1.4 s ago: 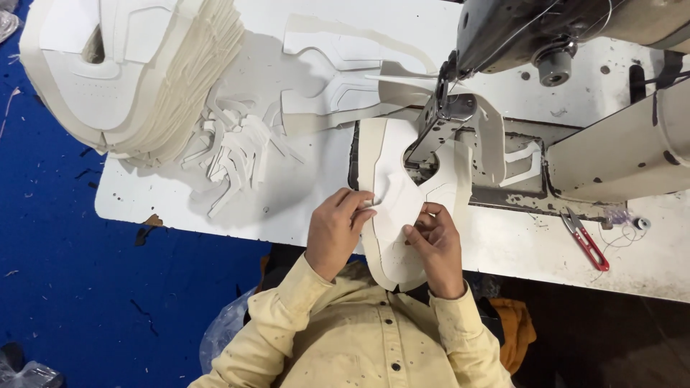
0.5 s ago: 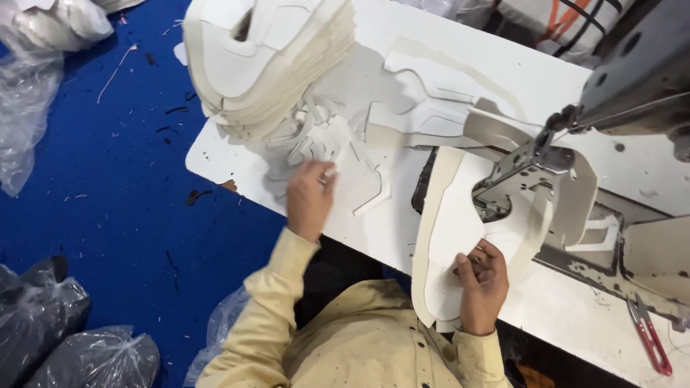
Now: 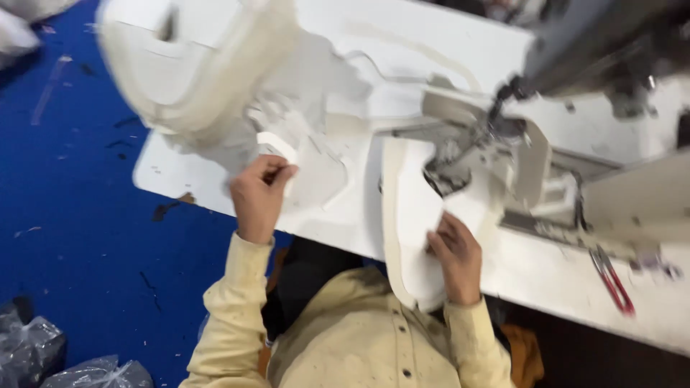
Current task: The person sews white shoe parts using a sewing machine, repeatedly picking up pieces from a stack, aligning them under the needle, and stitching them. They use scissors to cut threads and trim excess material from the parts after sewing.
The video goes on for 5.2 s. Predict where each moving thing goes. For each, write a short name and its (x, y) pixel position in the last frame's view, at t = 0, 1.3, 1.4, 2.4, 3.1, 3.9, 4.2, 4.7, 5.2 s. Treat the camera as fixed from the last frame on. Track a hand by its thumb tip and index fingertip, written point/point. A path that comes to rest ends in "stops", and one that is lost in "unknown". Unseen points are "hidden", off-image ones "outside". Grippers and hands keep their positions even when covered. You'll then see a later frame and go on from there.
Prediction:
white shoe upper with cream border: (431, 216) (453, 218) (452, 221) (435, 213) (444, 209) (462, 168) (457, 161) (456, 159) (462, 168)
angled white trim strip: (277, 147) (438, 226) (439, 226) (432, 230) (445, 231) (461, 173) (457, 159) (459, 146) (477, 151)
left hand: (298, 170)/(288, 167) (430, 234)/(426, 224) (424, 233)/(417, 218) (412, 218)/(416, 211) (423, 218)/(427, 208) (480, 147)/(476, 121) (478, 129)/(483, 103) (474, 122)/(481, 93) (484, 136)/(475, 112)
right hand: (435, 234)/(447, 212) (426, 253)/(447, 215) (428, 255)/(450, 217) (418, 266)/(447, 232) (421, 271)/(457, 241) (474, 176)/(460, 175) (471, 159)/(457, 159) (481, 148)/(470, 151) (495, 147)/(482, 155)

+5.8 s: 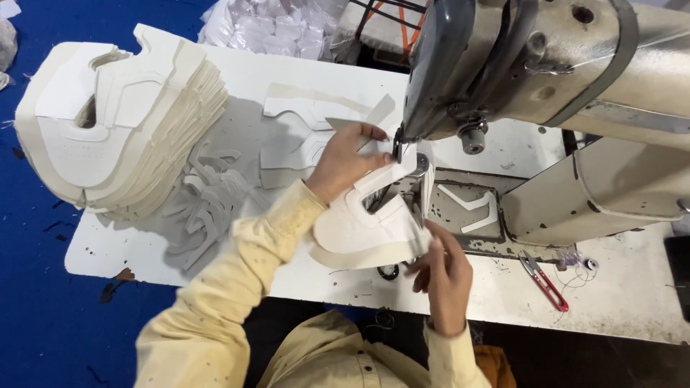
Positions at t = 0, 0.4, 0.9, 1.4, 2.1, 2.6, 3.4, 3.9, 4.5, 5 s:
white shoe upper with cream border: (374, 207) (414, 206) (410, 209) (410, 209) (410, 209) (410, 209) (425, 205) (419, 196) (406, 204) (415, 200)
angled white trim strip: (390, 172) (407, 180) (402, 181) (402, 181) (402, 181) (402, 181) (411, 178) (408, 172) (397, 180) (398, 176)
white shoe upper with cream border: (383, 154) (383, 154) (383, 154) (307, 135) (251, 124) (247, 74) (256, 77) stops
black scissors: (389, 267) (389, 267) (382, 275) (365, 265) (336, 255) (353, 256) (368, 254) stops
left hand: (388, 163)/(381, 142) (398, 180)/(381, 161) (321, 151)/(299, 139) (321, 155)/(301, 135) (311, 170)/(286, 174) (295, 122)/(270, 96) (401, 169)/(381, 134) (400, 166)/(388, 136) (391, 168)/(382, 139) (391, 167)/(379, 140)
right hand: (431, 239)/(420, 228) (430, 276)/(437, 263) (399, 279)/(398, 263) (383, 294)/(382, 276) (344, 262)/(360, 264) (361, 271)/(378, 266) unknown

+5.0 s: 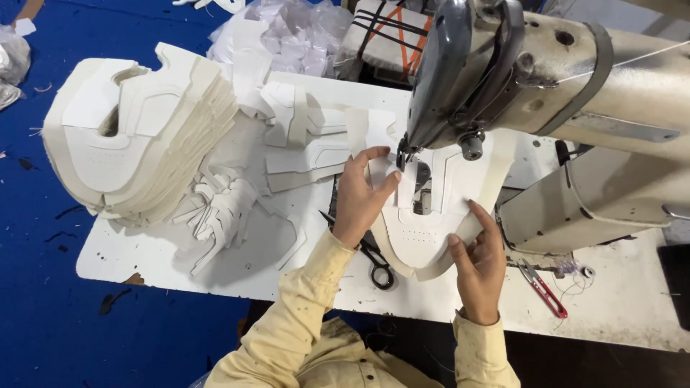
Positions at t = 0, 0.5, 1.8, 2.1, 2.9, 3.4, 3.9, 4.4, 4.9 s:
white shoe upper with cream border: (423, 205) (423, 208) (419, 193) (420, 184) (377, 178) (380, 182) (400, 190) (402, 198) (403, 185)
angled white trim strip: (405, 183) (405, 185) (402, 173) (405, 166) (361, 165) (360, 170) (389, 196) (391, 206) (393, 183)
left hand: (399, 176)/(387, 150) (401, 180)/(386, 150) (397, 180)/(386, 151) (398, 170)/(388, 141) (395, 219)/(378, 186) (376, 226)/(382, 210) (393, 213)/(391, 204) (398, 215)/(390, 192) (399, 185)/(395, 169)
right hand: (450, 236)/(472, 205) (450, 235)/(472, 200) (436, 235)/(452, 196) (440, 219)/(452, 183) (628, 224)/(667, 199) (619, 227)/(651, 200) (598, 222)/(641, 192) (427, 229)/(421, 220) (428, 203)/(424, 202)

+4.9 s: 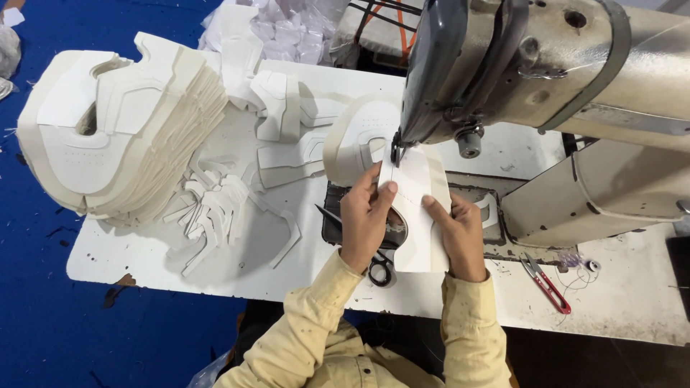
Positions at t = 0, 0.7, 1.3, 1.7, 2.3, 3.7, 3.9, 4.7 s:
white shoe upper with cream border: (399, 181) (398, 173) (392, 156) (390, 154) (389, 149) (410, 155) stops
angled white trim strip: (388, 178) (385, 163) (388, 137) hidden hidden hidden hidden hidden
white shoe upper with cream border: (97, 121) (97, 121) (97, 121) (97, 121) (116, 116) hidden (294, 278) (386, 253)
left hand: (394, 182)/(390, 164) (389, 201)/(376, 173) (384, 163)/(385, 142) (327, 141)/(323, 122) (108, 110)/(27, 111) unknown
right hand: (426, 200)/(421, 199) (409, 197)/(422, 186) (407, 174)/(428, 145) (415, 181)/(435, 151) (423, 221)/(450, 191) (389, 370)/(363, 367) (382, 350)/(363, 339) (388, 286)/(395, 266)

